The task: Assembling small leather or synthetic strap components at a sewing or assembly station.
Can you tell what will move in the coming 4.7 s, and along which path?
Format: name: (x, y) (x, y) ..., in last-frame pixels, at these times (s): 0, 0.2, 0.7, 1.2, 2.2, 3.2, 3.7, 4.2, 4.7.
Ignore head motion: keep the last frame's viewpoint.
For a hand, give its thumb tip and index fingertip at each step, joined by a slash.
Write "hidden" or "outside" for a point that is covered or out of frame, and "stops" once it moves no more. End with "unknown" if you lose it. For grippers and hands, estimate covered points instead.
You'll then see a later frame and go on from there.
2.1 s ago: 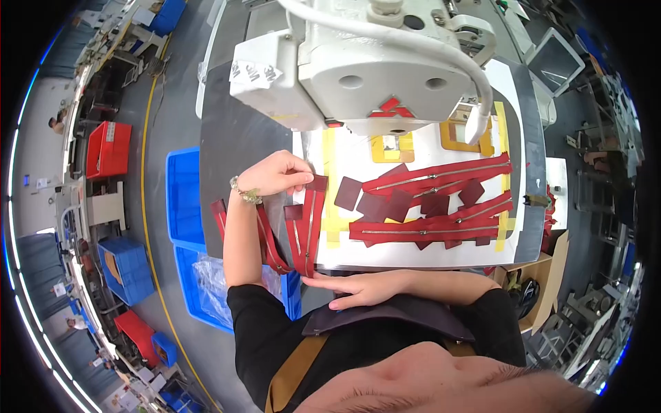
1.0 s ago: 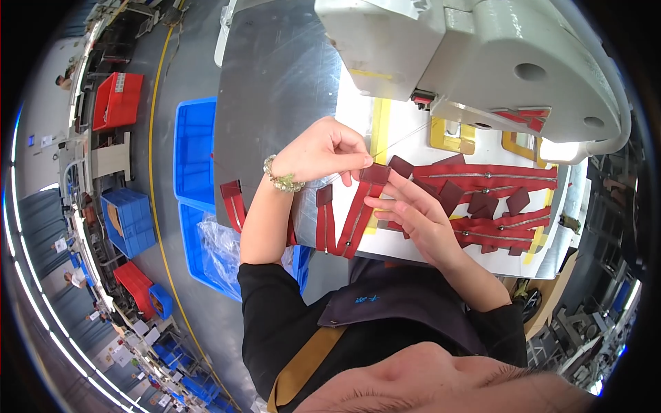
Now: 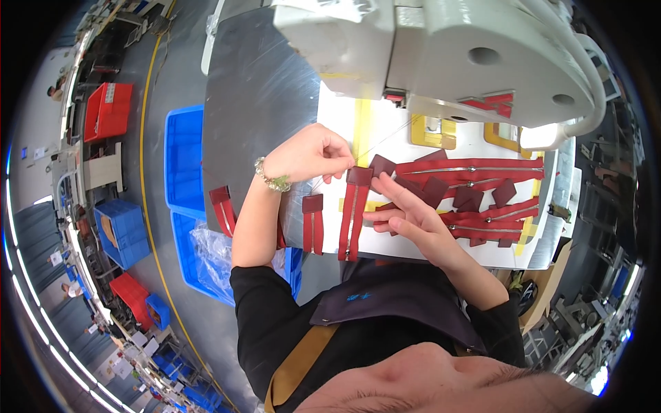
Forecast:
red zipper with leather end tab: (353, 214) (358, 216) (397, 220) stops
maroon leather square: (403, 192) (403, 192) (403, 192) (408, 196) (420, 229) (415, 193) (424, 199) stops
left hand: (350, 164)/(346, 170) (346, 166)/(342, 170) (357, 168)/(351, 147) (397, 206)/(414, 187) (415, 238)/(413, 230) (411, 197)/(399, 200) (422, 205)/(409, 206) (424, 202)/(413, 207) (423, 199)/(403, 210)
right hand: (395, 216)/(386, 174) (400, 231)/(382, 210) (401, 260)/(389, 242) (401, 272)/(394, 263) (430, 226)/(429, 226) (420, 202)/(421, 199) (431, 206)/(432, 204) (433, 206)/(433, 203) (430, 204)/(428, 199)

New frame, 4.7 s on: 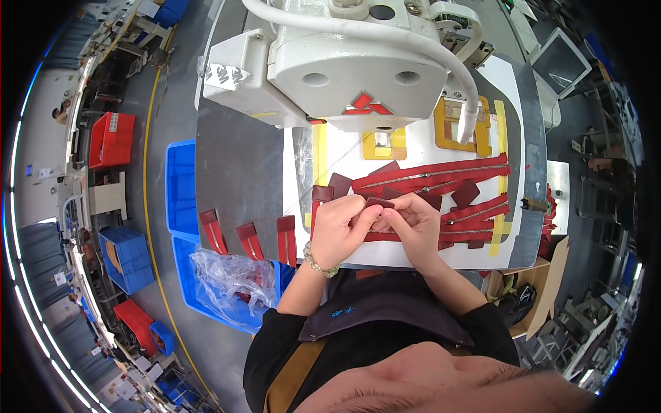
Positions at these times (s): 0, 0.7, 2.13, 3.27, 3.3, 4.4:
maroon leather square: (379, 203) (378, 201) (382, 141) hidden hidden hidden
left hand: (377, 207)/(360, 219) (376, 204)/(357, 216) (368, 176)/(377, 148) (357, 168)/(372, 149) (356, 168)/(370, 150) (352, 174)/(368, 154)
right hand: (386, 212)/(384, 208) (385, 208)/(383, 210) (385, 136)/(389, 144) (413, 162)/(400, 149) (413, 164)/(400, 151) (410, 162)/(396, 147)

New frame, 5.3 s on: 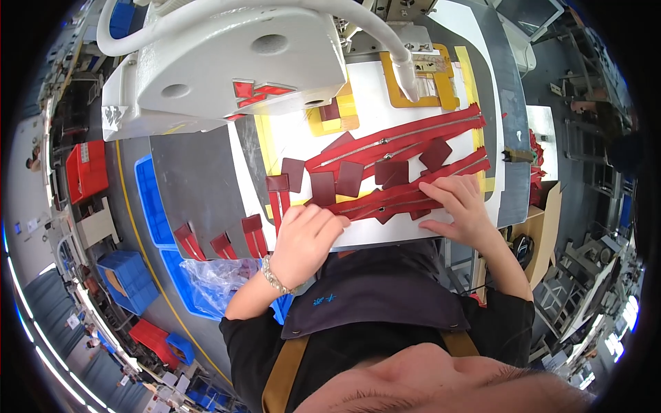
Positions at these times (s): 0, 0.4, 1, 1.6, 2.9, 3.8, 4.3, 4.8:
red zipper with metal teeth: (382, 208) (401, 217) (392, 101) (391, 99) hidden hidden hidden hidden
left hand: (337, 232)/(340, 225) (339, 237)/(355, 229) (370, 162)/(369, 128) (372, 170)/(366, 123) (352, 182)/(356, 159) (352, 187)/(352, 158) (357, 182)/(356, 154) (361, 184)/(359, 157)
right hand: (427, 224)/(425, 189) (433, 229)/(434, 216) (429, 88)/(443, 100) (410, 89)/(410, 76) (396, 130)/(373, 111) (400, 126)/(375, 113) (402, 123)/(380, 111) (402, 122)/(383, 115)

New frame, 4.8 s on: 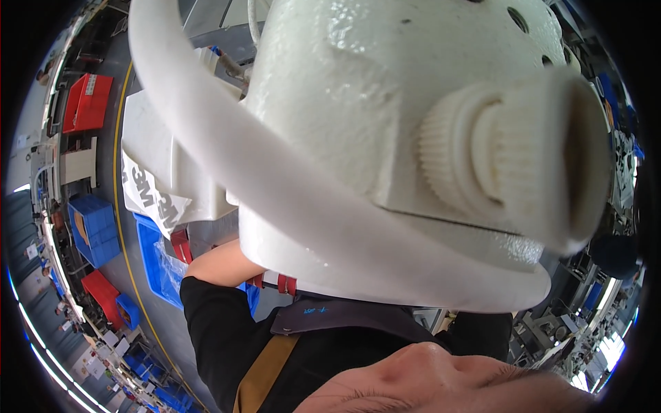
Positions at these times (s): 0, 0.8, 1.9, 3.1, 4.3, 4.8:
left hand: (371, 238)/(379, 214) (361, 217)/(374, 194) (369, 224)/(382, 201) unknown
right hand: (432, 196)/(418, 184) (426, 205)/(419, 190) (427, 210)/(422, 194) (407, 201)/(404, 187) (408, 204)/(403, 187) (413, 207)/(410, 184)

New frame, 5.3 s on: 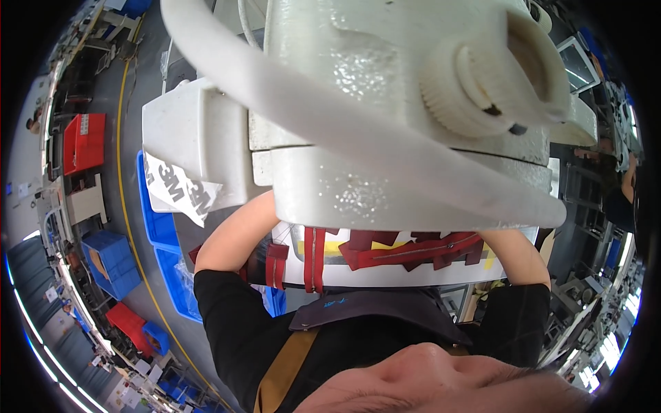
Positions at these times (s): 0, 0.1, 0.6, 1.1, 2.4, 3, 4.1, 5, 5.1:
red zipper with metal teeth: hidden hidden (470, 173) (464, 172) (455, 159) (456, 156) (454, 149) (468, 144) (468, 144)
left hand: (367, 187)/(379, 163) (368, 185)/(379, 162) (357, 183)/(375, 161) (365, 180)/(367, 162) (360, 179)/(369, 158) (358, 175)/(368, 156) (355, 168)/(368, 145) (347, 158)/(350, 131) (345, 159)/(348, 132)
right hand: (421, 191)/(409, 172) (420, 197)/(411, 183) (404, 184)/(396, 167) (406, 184)/(398, 169) (404, 182)/(394, 164) (404, 178)/(394, 159) (404, 175)/(395, 160) (406, 170)/(401, 160) (407, 171)/(400, 161)

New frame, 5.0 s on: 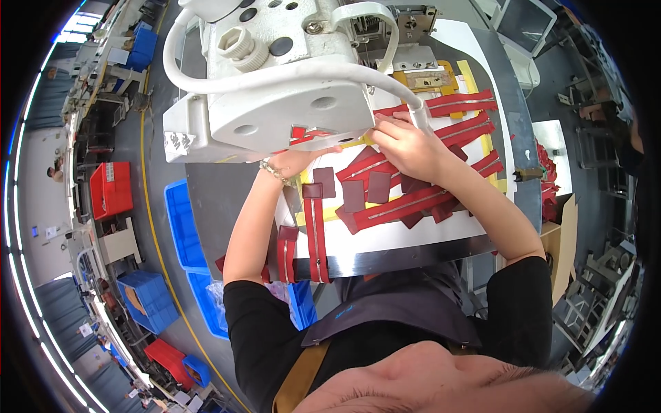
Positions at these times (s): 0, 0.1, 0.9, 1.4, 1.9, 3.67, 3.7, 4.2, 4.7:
maroon leather square: hidden hidden (356, 139) (356, 139) (356, 139) (359, 139) (359, 139) (387, 151) (395, 140)
red zipper with metal teeth: (432, 106) (432, 107) (436, 119) (435, 118) (437, 117) (432, 123) (432, 123) (452, 135) (453, 131)
left hand: (337, 151)/(335, 129) (335, 153)/(335, 130) (344, 167)/(326, 150) (328, 156)/(326, 156) (336, 163)/(327, 160) (327, 156)/(333, 157) (327, 156)/(334, 157) (337, 175)/(337, 176) (336, 178)/(340, 179)
right hand: (385, 146)/(376, 137) (385, 146)/(375, 138) (387, 159)/(382, 152) (390, 156)/(383, 150) (376, 115)/(375, 107) (364, 135)/(366, 118) (363, 135)/(364, 118) (395, 155)/(405, 152) (416, 144)/(413, 138)

